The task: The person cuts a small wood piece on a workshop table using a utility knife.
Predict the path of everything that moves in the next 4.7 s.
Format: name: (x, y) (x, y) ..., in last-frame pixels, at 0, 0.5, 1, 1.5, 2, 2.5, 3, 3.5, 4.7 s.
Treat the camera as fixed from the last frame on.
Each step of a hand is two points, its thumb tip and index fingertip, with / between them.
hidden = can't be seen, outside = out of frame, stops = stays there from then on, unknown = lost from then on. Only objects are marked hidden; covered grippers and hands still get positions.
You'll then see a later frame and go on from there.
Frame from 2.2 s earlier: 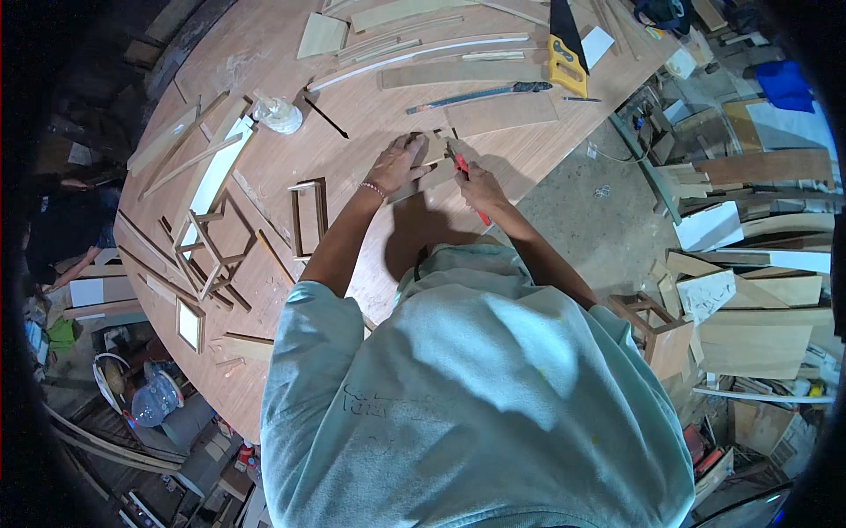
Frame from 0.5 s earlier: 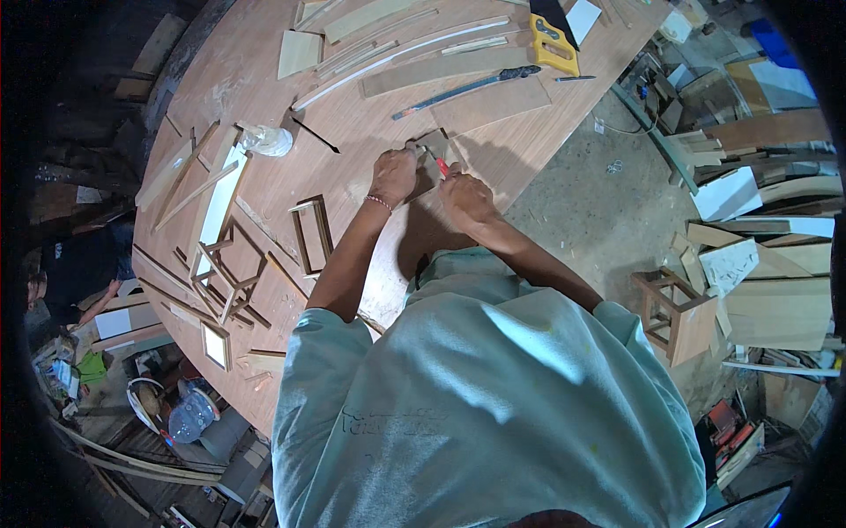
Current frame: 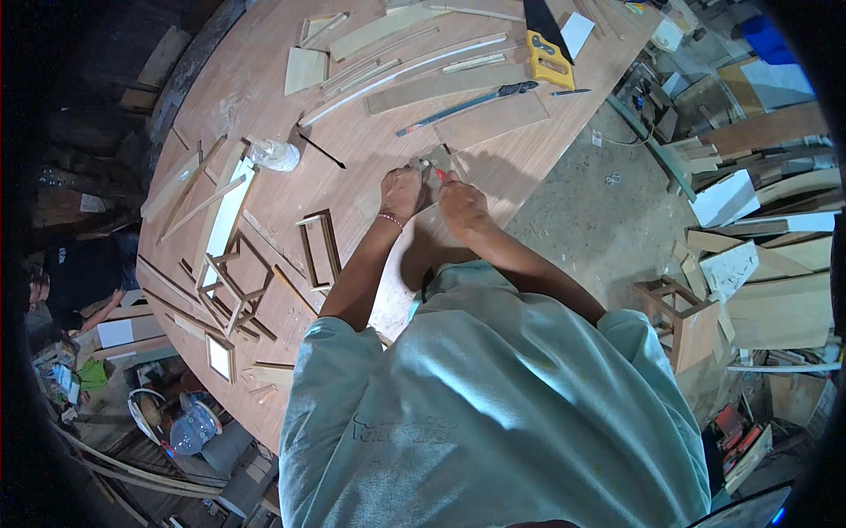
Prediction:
red utility knife: (440, 174) (448, 180) (446, 183) (451, 177) (454, 179) (456, 177) (450, 185) (452, 190) (454, 180)
small wooden box piece: (424, 173) (423, 171) (423, 171) (425, 169) (428, 172) (430, 173) (428, 174) (440, 186) (434, 166)
left hand: (418, 183)/(413, 173) (411, 182)/(411, 169) (418, 177)/(409, 167) (413, 183)/(413, 172) (418, 184)/(415, 174) (417, 185)/(416, 174) (418, 185)/(418, 175) (429, 195)/(428, 186) (425, 177)/(414, 152)
right hand: (443, 194)/(450, 188) (446, 192)/(458, 191) (444, 199)/(452, 196) (449, 192)/(461, 187) (451, 197)/(464, 190) (452, 191)/(466, 189) (450, 200)/(462, 197) (460, 206)/(466, 199) (450, 197)/(463, 189)

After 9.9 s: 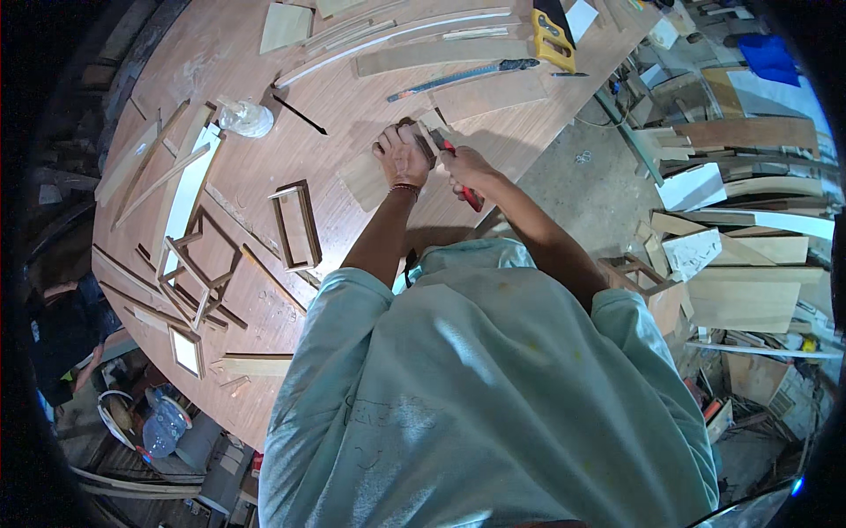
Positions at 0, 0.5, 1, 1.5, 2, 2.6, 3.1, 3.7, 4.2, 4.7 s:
red utility knife: (449, 150) (442, 147) (442, 147) (447, 151) (441, 147) (447, 152) (442, 146) (454, 158) (472, 149) (476, 122)
small wooden box piece: (426, 139) (425, 138) (424, 138) (424, 138) (423, 137) (425, 137) (423, 138) (426, 140) (427, 140) (443, 137)
left hand: (417, 144)/(405, 131) (414, 143)/(405, 130) (415, 141)/(404, 130) (416, 139)/(403, 129) (417, 143)/(405, 127) (411, 139)/(401, 129) (414, 142)/(403, 129) (426, 140)/(404, 122) (437, 161)/(411, 120) (463, 156)/(420, 109)
right hand: (441, 157)/(447, 169) (445, 158)/(451, 161) (439, 156)/(447, 159) (446, 162)/(456, 161) (443, 159)/(448, 158) (446, 163)/(458, 162) (444, 162)/(451, 164) (447, 162)/(454, 172) (455, 154)/(465, 162) (460, 131)/(465, 137)

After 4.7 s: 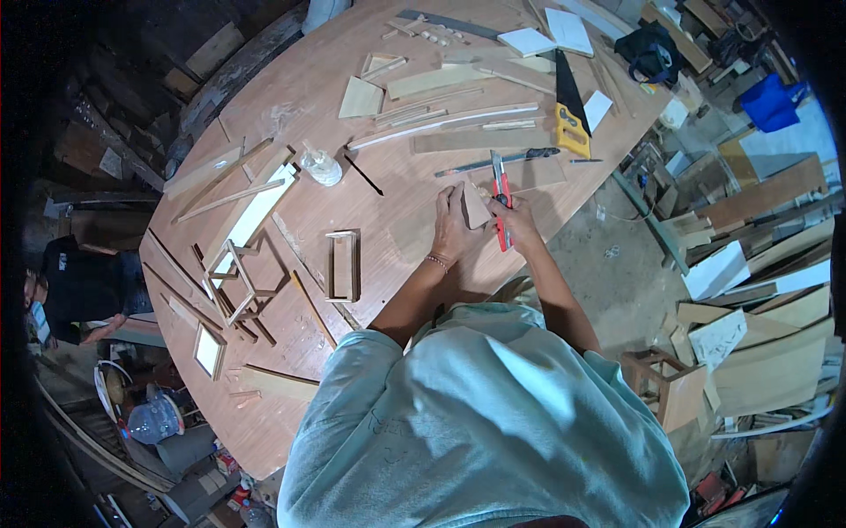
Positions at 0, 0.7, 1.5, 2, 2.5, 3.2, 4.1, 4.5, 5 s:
red utility knife: (501, 195) (481, 183) (486, 188) (490, 192) (487, 211) (473, 232) (468, 228) (470, 232) (475, 232)
small wooden box piece: (475, 206) (457, 196) (455, 198) (460, 201) (460, 222) stops
left hand: (490, 224)/(458, 181) (435, 179)/(455, 191) (429, 175)/(449, 188) (441, 178)/(438, 189) (450, 225)/(447, 215) (451, 228)/(436, 221) (451, 231)/(441, 227) stops
right hand: (488, 201)/(492, 207) (463, 194)/(473, 202) (468, 198)/(476, 205) (473, 196)/(478, 204) (474, 210)/(479, 220) (471, 243)/(482, 243) (470, 244)/(475, 243) (469, 246)/(474, 245) (468, 239)/(477, 244)

